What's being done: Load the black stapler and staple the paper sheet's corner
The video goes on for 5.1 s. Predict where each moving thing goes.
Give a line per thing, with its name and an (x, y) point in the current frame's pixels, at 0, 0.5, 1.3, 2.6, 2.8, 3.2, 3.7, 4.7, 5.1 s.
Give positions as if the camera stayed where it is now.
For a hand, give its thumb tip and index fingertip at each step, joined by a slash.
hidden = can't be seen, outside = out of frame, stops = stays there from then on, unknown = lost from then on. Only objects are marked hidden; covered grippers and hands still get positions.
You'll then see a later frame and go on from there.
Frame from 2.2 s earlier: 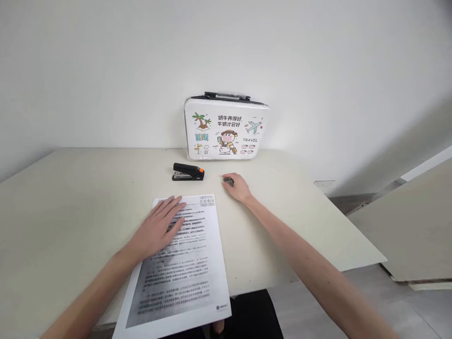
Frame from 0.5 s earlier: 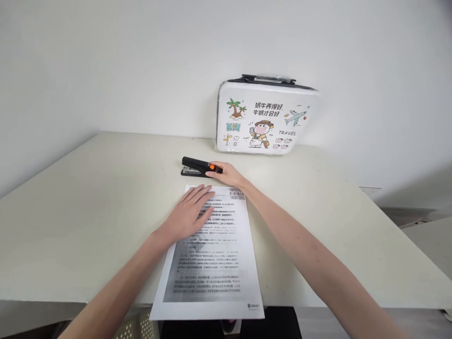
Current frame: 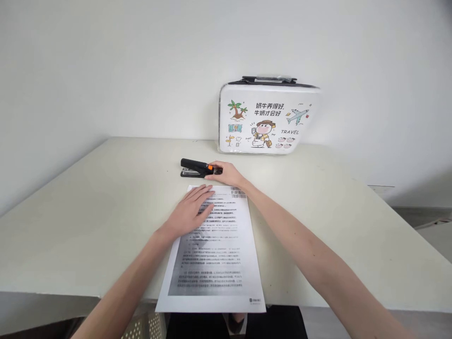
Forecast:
black stapler with orange button: (200, 169) (197, 167) (197, 167) (200, 162) (192, 163) (243, 183) (306, 233) stops
printed paper sheets: (213, 244) (213, 241) (212, 233) (226, 235) (226, 235) (226, 235) (226, 235) (226, 235) (219, 229)
left hand: (213, 205)/(216, 193) (213, 201)/(217, 191) (212, 195)/(215, 185) (200, 166)/(200, 160) (190, 163)/(190, 161) (248, 187)/(240, 176) (308, 238)/(307, 228) (278, 238)/(270, 233) (262, 238)/(260, 222)
right hand: (205, 178)/(206, 168) (225, 163)/(222, 165) (306, 242)/(294, 239) (314, 238)/(301, 238) (318, 238)/(303, 239) (323, 235)/(307, 232) (343, 224)/(320, 219) (339, 226)/(318, 222) (339, 226)/(319, 222)

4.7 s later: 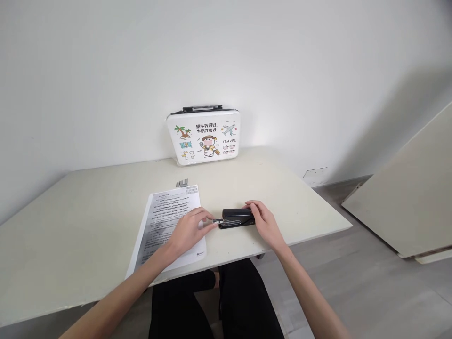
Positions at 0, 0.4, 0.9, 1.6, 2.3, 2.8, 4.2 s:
printed paper sheets: (168, 228) (169, 230) (165, 231) (163, 230) (158, 234) (168, 236) (160, 237)
left hand: (217, 224)/(215, 223) (208, 228)/(207, 218) (199, 232)/(200, 218) (181, 186)/(181, 186) (172, 184)/(173, 182) (169, 190)/(176, 191) (175, 208)/(177, 200)

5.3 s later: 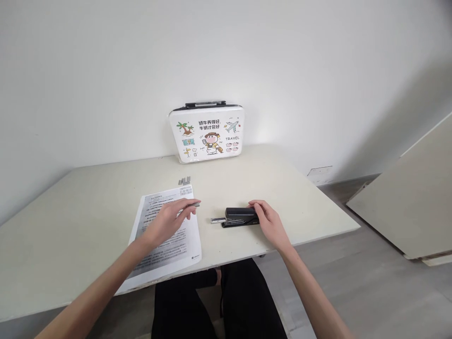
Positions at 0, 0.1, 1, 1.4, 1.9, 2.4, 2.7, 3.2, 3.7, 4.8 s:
black stapler with orange button: (241, 217) (241, 216) (241, 216) (242, 216) (243, 221) (243, 222) (243, 222) (243, 223) (240, 226) (241, 227)
printed paper sheets: (163, 234) (163, 234) (163, 234) (163, 234) (163, 234) (163, 234) (163, 234) (164, 234) (165, 243) (185, 289)
single strip of staples: (194, 204) (197, 205) (216, 218) (218, 220) hidden hidden hidden hidden hidden hidden
left hand: (193, 206)/(200, 204) (195, 208)/(202, 205) (219, 219)/(216, 220) (221, 220)/(218, 220) (221, 238)/(221, 235) (239, 231)/(229, 229) (239, 233)/(227, 229) (189, 202)/(190, 201) (171, 196)/(167, 197) (196, 223)/(196, 219)
right hand: (256, 204)/(250, 206) (256, 204)/(250, 206) (257, 203)/(250, 206) (257, 203)/(250, 205) (257, 203)/(248, 206) (257, 203)/(248, 207) (257, 203)/(248, 208) (256, 205)/(248, 209) (239, 228)/(239, 219) (237, 231)/(241, 222)

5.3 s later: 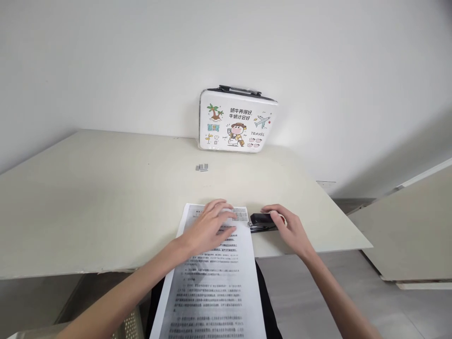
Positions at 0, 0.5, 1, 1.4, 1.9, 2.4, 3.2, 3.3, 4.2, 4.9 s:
black stapler with orange button: (265, 221) (258, 222) (254, 224) (252, 226) (251, 225) (252, 228) (258, 222) (262, 221) (275, 210) (304, 206)
printed paper sheets: (213, 271) (213, 273) (213, 277) (214, 278) (214, 280) (213, 282) (217, 279) (217, 275) (203, 249) (260, 208)
left hand: (233, 228)/(238, 223) (240, 245)/(252, 234) (240, 247)/(250, 234) (240, 247)/(250, 235) (240, 247)/(250, 235) (240, 247)/(252, 235) (242, 251)/(253, 236) (242, 250)/(253, 234) (217, 219)/(226, 208) (254, 220)/(252, 197)
right hand: (271, 211)/(263, 213) (253, 197)/(245, 203) (244, 201)/(243, 214) (242, 202)/(244, 217) (242, 203)/(244, 216) (244, 206)/(239, 207) (261, 207)/(251, 213) (270, 213)/(261, 219) (276, 213)/(276, 213) (309, 210)/(304, 209)

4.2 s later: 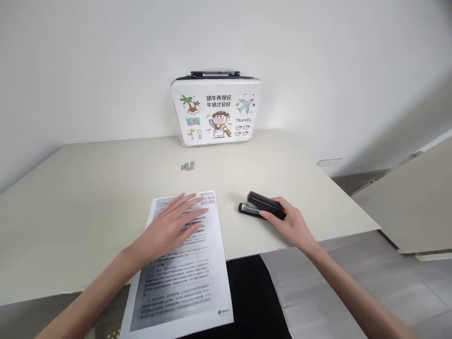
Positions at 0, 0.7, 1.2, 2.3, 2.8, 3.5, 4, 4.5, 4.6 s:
black stapler with orange button: (263, 206) (293, 200) (313, 193) (223, 190) (225, 190) (225, 190) (220, 189) (223, 187) (226, 183)
printed paper sheets: (182, 262) (245, 205) (293, 185) stops
left hand: (199, 225)/(208, 212) (242, 219)/(240, 194) (284, 187)/(282, 173) (195, 176)/(199, 179) (192, 177)/(196, 179) (190, 174)/(194, 176) (194, 177)/(206, 180) (194, 176)/(204, 179) (196, 176)/(203, 177)
right hand: (263, 210)/(265, 209) (296, 205)/(293, 203) (314, 194)/(312, 194) (224, 195)/(227, 189) (241, 179)/(235, 180) (227, 196)/(229, 189) (237, 194)/(222, 195) (238, 192)/(224, 193) (244, 190)/(229, 188)

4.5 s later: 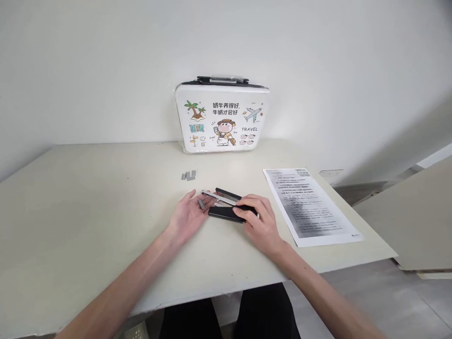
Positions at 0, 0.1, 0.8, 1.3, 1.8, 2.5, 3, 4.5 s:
black stapler with orange button: (232, 206) (234, 202) (241, 199) (222, 186) (152, 181) (156, 174) stops
single strip of staples: (202, 204) (199, 203) (204, 207) (207, 210) hidden hidden (198, 209) (335, 193)
left hand: (198, 190)/(209, 194) (200, 191)/(208, 192) (223, 211)/(224, 190) (211, 201)/(214, 200) (202, 194)/(204, 201) (192, 190)/(201, 189) (198, 190)/(209, 191) (201, 190)/(211, 191)
right hand: (247, 211)/(233, 214) (254, 210)/(239, 208) (255, 208)/(246, 201) (224, 192)/(231, 187) (151, 184)/(162, 178) (195, 206)/(191, 196) (203, 204)/(202, 206) (335, 216)/(330, 205)

